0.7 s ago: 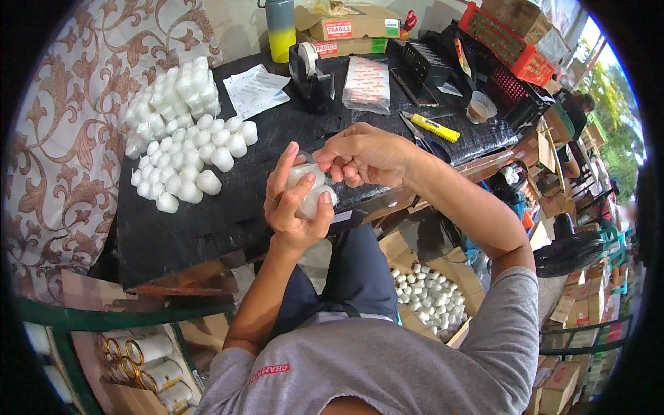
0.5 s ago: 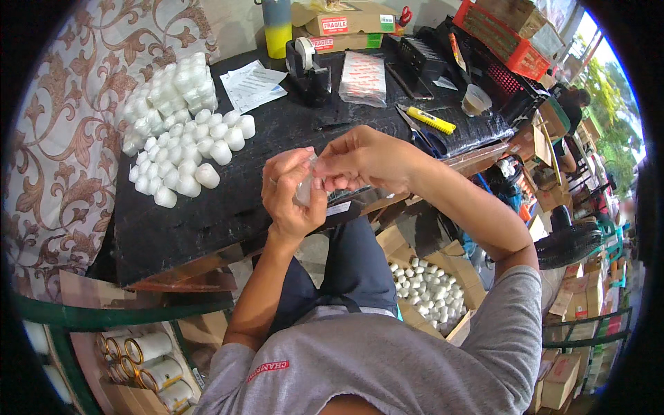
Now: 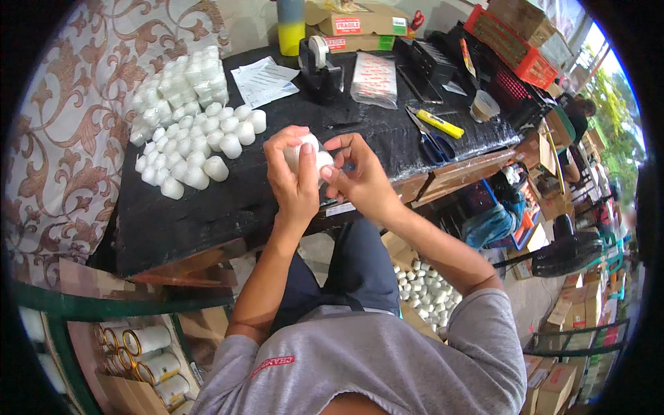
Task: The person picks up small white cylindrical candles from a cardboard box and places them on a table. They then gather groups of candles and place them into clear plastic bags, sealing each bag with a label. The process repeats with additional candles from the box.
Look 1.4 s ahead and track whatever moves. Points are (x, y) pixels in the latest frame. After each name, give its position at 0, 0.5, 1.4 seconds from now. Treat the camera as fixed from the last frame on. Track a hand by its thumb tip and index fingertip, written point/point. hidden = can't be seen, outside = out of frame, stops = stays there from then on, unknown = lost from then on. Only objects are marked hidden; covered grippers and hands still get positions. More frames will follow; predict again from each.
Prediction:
clear plastic bag of white candles: (309, 161) (285, 148) (152, 116)
left hand: (306, 142)/(295, 131) (294, 174)/(256, 120) (148, 110)/(141, 113)
right hand: (319, 170)/(328, 147) (322, 177)/(321, 150) (333, 169)/(329, 165)

